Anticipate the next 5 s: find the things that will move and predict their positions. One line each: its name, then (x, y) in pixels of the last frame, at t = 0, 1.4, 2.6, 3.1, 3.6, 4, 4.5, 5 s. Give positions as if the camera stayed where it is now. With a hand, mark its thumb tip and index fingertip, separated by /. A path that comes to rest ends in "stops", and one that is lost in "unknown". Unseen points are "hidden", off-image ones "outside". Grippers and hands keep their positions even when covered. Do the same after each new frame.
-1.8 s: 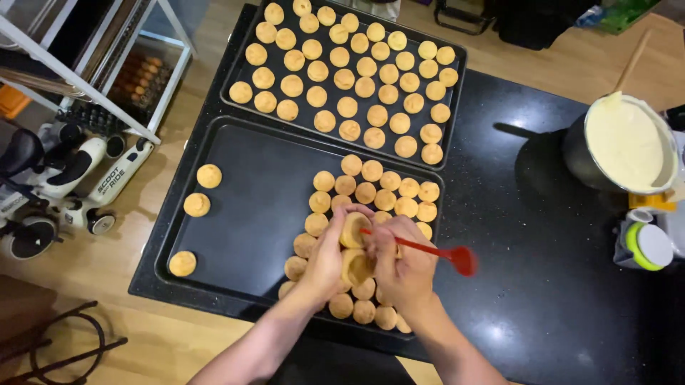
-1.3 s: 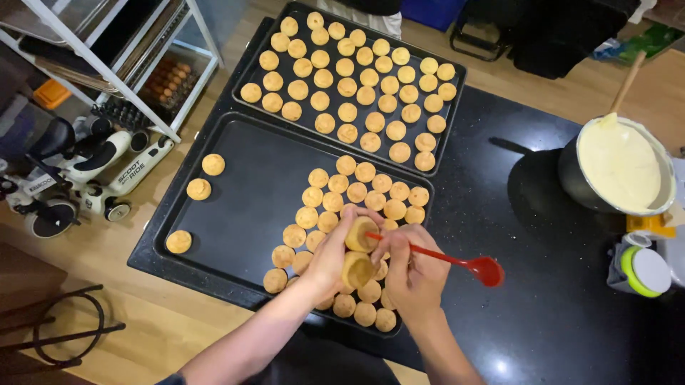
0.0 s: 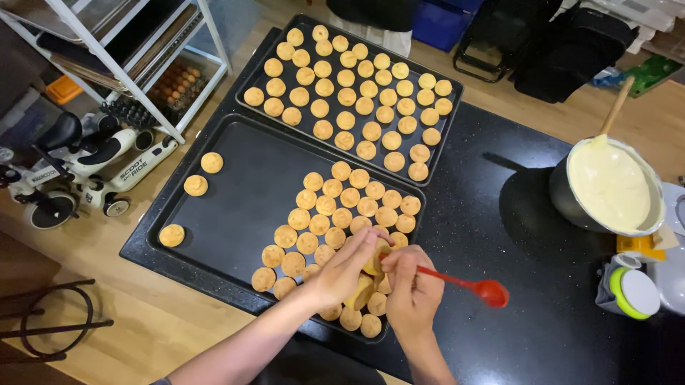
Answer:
red long-handled spoon: (447, 278) (417, 286) (386, 297) (415, 259) (421, 280) (419, 270) (424, 273) (414, 249)
golden pastry puff: (377, 255) (356, 240) (340, 227) (326, 197) (315, 175) (308, 161) stops
golden pastry puff: (360, 290) (350, 274) (337, 260) (328, 203) (321, 162) (326, 166) stops
golden pastry puff: (212, 163) (212, 163) (212, 163) (212, 163) (212, 163) (212, 163) (222, 171) (266, 184)
left hand: (370, 233)/(391, 244) (340, 220)/(370, 232) (323, 212)/(356, 224) (321, 163)/(323, 171) (326, 161)/(315, 153) (317, 164)/(306, 155) (244, 187)/(233, 168) (266, 185)/(265, 180)
right hand: (406, 254)/(384, 268) (384, 270)/(366, 280) (354, 267)/(344, 270) (397, 244)/(376, 248) (403, 263)/(380, 274) (400, 257)/(380, 264) (405, 258)/(384, 270) (392, 238)/(372, 248)

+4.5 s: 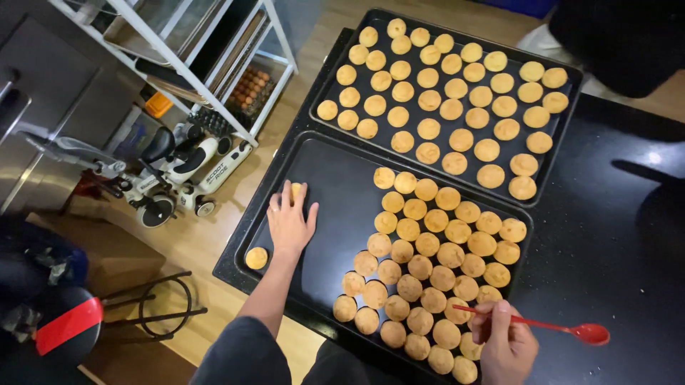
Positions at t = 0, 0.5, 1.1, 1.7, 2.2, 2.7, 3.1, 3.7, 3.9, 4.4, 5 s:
red long-handled spoon: (532, 323) (520, 296) (527, 345) (535, 340) (495, 351) (507, 316) (504, 321) (536, 339) (530, 327) (531, 333) (482, 337)
golden pastry puff: (295, 191) (339, 206) (444, 302) (447, 302) (435, 289) (429, 286) (404, 256) (368, 225) (359, 217) stops
golden pastry puff: hidden hidden (438, 349) (443, 344) (427, 331) (424, 329) (407, 292) (371, 198) stops
golden pastry puff: (256, 258) (256, 258) (256, 258) (256, 258) (256, 258) (256, 258) (256, 258) (256, 258) (279, 264) (368, 287) (400, 293)
left hand: (316, 205)/(305, 185) (339, 207)/(338, 200) (426, 273)/(460, 268) (429, 281)/(458, 274) (414, 266)/(449, 271) (402, 270)/(434, 265) (389, 240)/(413, 238) (360, 193)/(343, 187) (280, 237)/(259, 228) (350, 251)/(380, 268) (418, 280)/(438, 296)
right hand: (505, 302)/(476, 311) (491, 280)/(464, 288) (473, 316)/(453, 323) (487, 307)/(461, 321) (451, 339)/(437, 351) (465, 310)/(441, 332) (477, 305)/(447, 316) (508, 318)/(480, 328) (504, 309)/(474, 323) (490, 312)/(453, 333) (452, 318)/(437, 324)

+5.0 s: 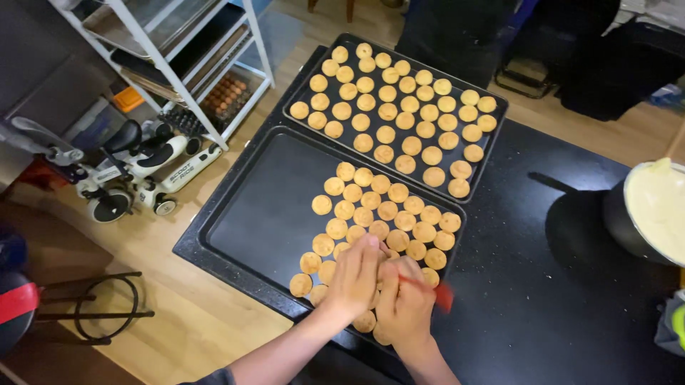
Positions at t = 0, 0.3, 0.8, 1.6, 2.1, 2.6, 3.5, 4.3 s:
red long-handled spoon: (417, 284) (423, 276) (399, 274) (418, 265) (465, 283) (483, 314) (500, 281) (483, 286)
golden pastry puff: (354, 258) (365, 261) (355, 252) hidden hidden hidden (318, 224) (318, 224)
golden pastry puff: (384, 154) (384, 154) (384, 154) (384, 154) (384, 154) (405, 132) (423, 254) (421, 273)
golden pastry puff: (363, 143) (363, 143) (363, 143) (363, 143) hidden hidden (413, 288) (410, 307)
left hand: (369, 240)/(385, 258) (354, 232)/(367, 242) (345, 228)/(345, 252) (327, 206)/(320, 205) (382, 165)/(380, 143) (408, 150)/(399, 148) (404, 226)/(432, 249) (409, 244)/(429, 262)
right hand: (394, 267)/(383, 278) (392, 259)/(374, 274) (372, 259)/(359, 262) (397, 254)/(379, 267) (446, 267)/(425, 273) (464, 293)/(440, 298) (463, 258)/(434, 275) (437, 269)/(422, 282)

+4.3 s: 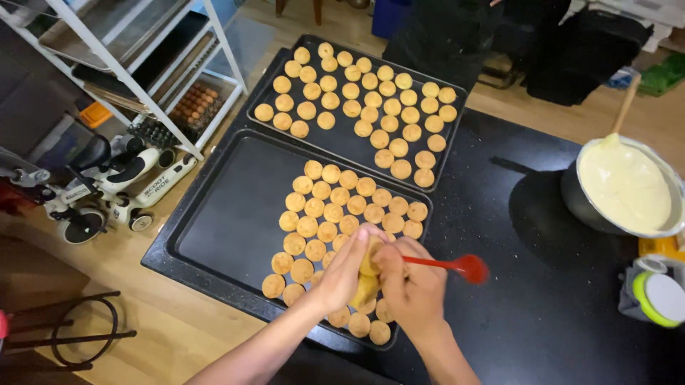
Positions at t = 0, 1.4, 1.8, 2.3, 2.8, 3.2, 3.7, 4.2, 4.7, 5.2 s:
red long-handled spoon: (433, 263) (409, 308) (386, 301) (391, 269) (435, 260) (499, 320) (501, 291) (479, 253) (472, 257) (433, 295)
golden pastry puff: (371, 255) (345, 241) (338, 240) (278, 240) stops
golden pastry puff: (365, 289) (347, 273) (343, 271) (298, 266) (264, 262) stops
golden pastry puff: (384, 158) (384, 158) (384, 158) (384, 158) (384, 158) (404, 144) (414, 159) (407, 231) (392, 247) (380, 241)
golden pastry puff: (401, 169) (401, 169) (401, 169) (401, 169) (401, 169) (407, 163) (411, 176) (397, 267) (388, 284) (373, 277)
left hand: (363, 229)/(388, 246) (326, 221)/(360, 236) (317, 222)/(350, 231) (286, 238)/(273, 233) (342, 194)/(333, 197) (417, 168)/(411, 152) (415, 139)/(414, 146) (392, 209)/(422, 217) (378, 229)/(405, 233) (361, 223)/(388, 228)
right hand: (389, 250)/(378, 265) (372, 283)/(357, 287) (360, 275)/(349, 284) (369, 265)/(359, 287) (415, 253)/(399, 272) (477, 303)/(451, 313) (483, 277)/(456, 284) (438, 229)/(418, 242) (436, 239)/(406, 252) (392, 279)/(379, 290)

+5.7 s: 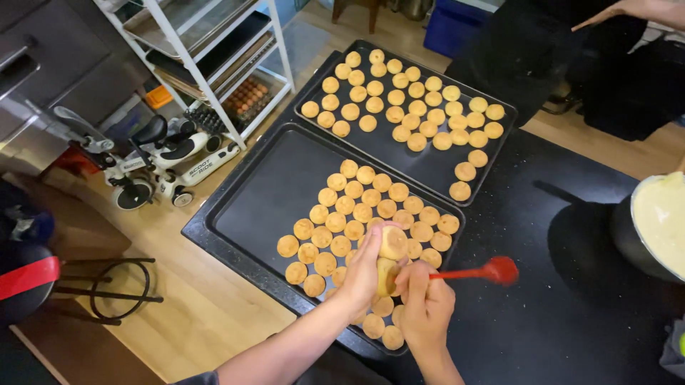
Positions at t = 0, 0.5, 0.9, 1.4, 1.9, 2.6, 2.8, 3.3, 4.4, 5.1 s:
red long-handled spoon: (460, 274) (431, 274) (410, 266) (408, 276) (416, 276) (417, 280) (417, 281) (528, 315) (585, 295) (505, 286)
golden pastry puff: (392, 243) (369, 241) (354, 244) (303, 244) (265, 244) (259, 245) (266, 250) stops
golden pastry puff: (387, 277) (366, 275) (349, 274) (309, 269) (281, 266) stops
golden pastry puff: (464, 171) (464, 171) (464, 171) (464, 171) (464, 171) (464, 171) (464, 171) (464, 171) (470, 229) (439, 250)
golden pastry puff: (460, 191) (460, 191) (460, 191) (460, 191) (460, 191) (460, 191) (460, 191) (460, 191) (448, 258) (417, 285)
left hand: (373, 225)/(401, 232) (354, 228)/(378, 231) (339, 231)/(362, 234) (284, 241)/(276, 237) (272, 244)/(263, 236) (273, 255)/(252, 250) (267, 247)/(262, 249) (460, 208)/(451, 179) (458, 210)/(483, 215) (424, 231)/(453, 236)
right hand: (421, 265)/(399, 290) (400, 262)/(381, 284) (391, 258)/(367, 276) (389, 269)/(370, 289) (396, 269)/(378, 289) (398, 273)/(379, 291) (398, 273)/(380, 293) (511, 294)/(480, 297) (563, 269)/(517, 269) (471, 257)/(444, 261)

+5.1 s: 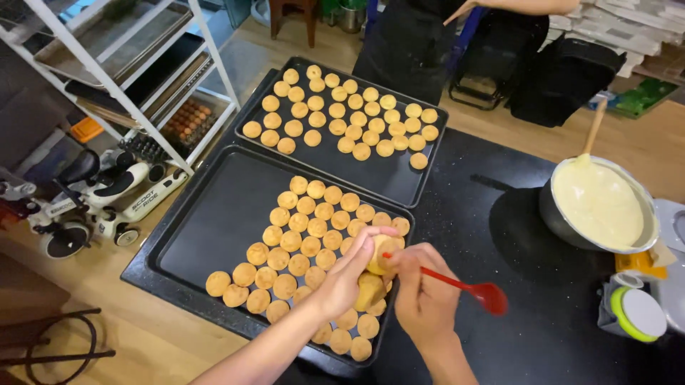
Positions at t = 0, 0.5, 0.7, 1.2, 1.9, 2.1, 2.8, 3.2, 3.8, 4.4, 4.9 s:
red long-handled spoon: (444, 278) (440, 259) (407, 293) (400, 292) (449, 303) (392, 301) (372, 299) (360, 292) (356, 264) (355, 248) (375, 260)
golden pastry puff: (383, 253) (373, 267) (366, 261) (356, 266) (337, 260) (345, 261) (340, 252) (333, 249) (252, 241) (246, 240) (246, 236)
golden pastry puff: (369, 291) (360, 303) (353, 297) (342, 299) (331, 290) (334, 292) (332, 282) (324, 278) hidden hidden (230, 252)
left hand: (367, 237)/(397, 238) (361, 249)/(388, 252) (356, 248)/(379, 246) (345, 248)/(373, 253) (326, 248)/(348, 245) (330, 247)/(355, 246) (324, 236)/(351, 242) (319, 235)/(343, 239) (261, 243)/(259, 234) (250, 237)/(249, 245) (305, 152)/(294, 137)
right hand: (410, 256)/(390, 263) (413, 251)/(386, 273) (381, 269)/(371, 274) (374, 271)/(360, 274) (410, 286)/(384, 302) (362, 289)/(346, 300) (348, 282)/(343, 294) (339, 277)/(334, 289) (339, 258)/(328, 288) (338, 243)/(322, 263) (361, 249)/(341, 262)

